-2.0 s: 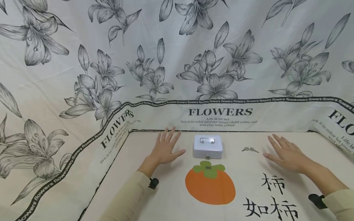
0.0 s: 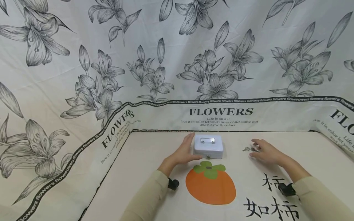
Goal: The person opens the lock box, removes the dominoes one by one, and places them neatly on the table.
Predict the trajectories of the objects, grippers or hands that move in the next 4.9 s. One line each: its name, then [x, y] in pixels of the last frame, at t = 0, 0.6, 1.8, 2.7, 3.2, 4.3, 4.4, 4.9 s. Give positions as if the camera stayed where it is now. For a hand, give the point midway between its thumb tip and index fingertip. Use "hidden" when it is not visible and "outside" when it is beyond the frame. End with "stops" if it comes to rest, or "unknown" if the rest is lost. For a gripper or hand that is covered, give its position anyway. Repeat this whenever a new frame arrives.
small silver keys on a ring: [251, 149] [250, 148] [248, 149] [249, 149] [247, 153] [234, 155] [231, 156] [221, 156]
right hand: [255, 147] [254, 148] [253, 149] [254, 151] [252, 154] [239, 158] [237, 159] [227, 159]

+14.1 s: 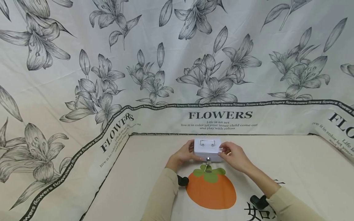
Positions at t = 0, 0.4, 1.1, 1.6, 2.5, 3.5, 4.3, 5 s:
right hand: [224, 151] [222, 148] [220, 147] [220, 144] [219, 135] [221, 128] [223, 130] [229, 134]

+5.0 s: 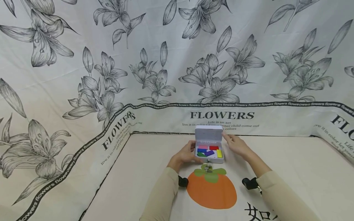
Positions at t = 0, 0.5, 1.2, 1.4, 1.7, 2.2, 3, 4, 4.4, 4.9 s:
purple domino: [210, 153] [210, 153] [210, 153] [210, 153] [210, 153] [208, 152] [208, 151] [209, 150] [211, 148] [218, 146]
right hand: [230, 134] [228, 143] [219, 148] [216, 152] [213, 152] [213, 153] [212, 153] [212, 151] [214, 149] [221, 148]

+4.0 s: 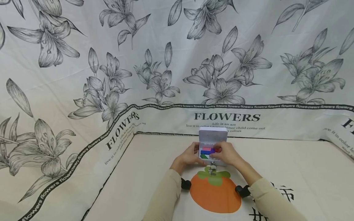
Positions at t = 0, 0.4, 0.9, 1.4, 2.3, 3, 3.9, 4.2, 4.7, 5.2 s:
purple domino: [213, 152] [215, 150] [222, 149] [231, 150] [234, 155] [234, 155] [233, 155] [233, 155] hidden hidden
right hand: [216, 153] [218, 151] [226, 150] [234, 152] [238, 156] [238, 156] [237, 152] [234, 151] [225, 150] [218, 151]

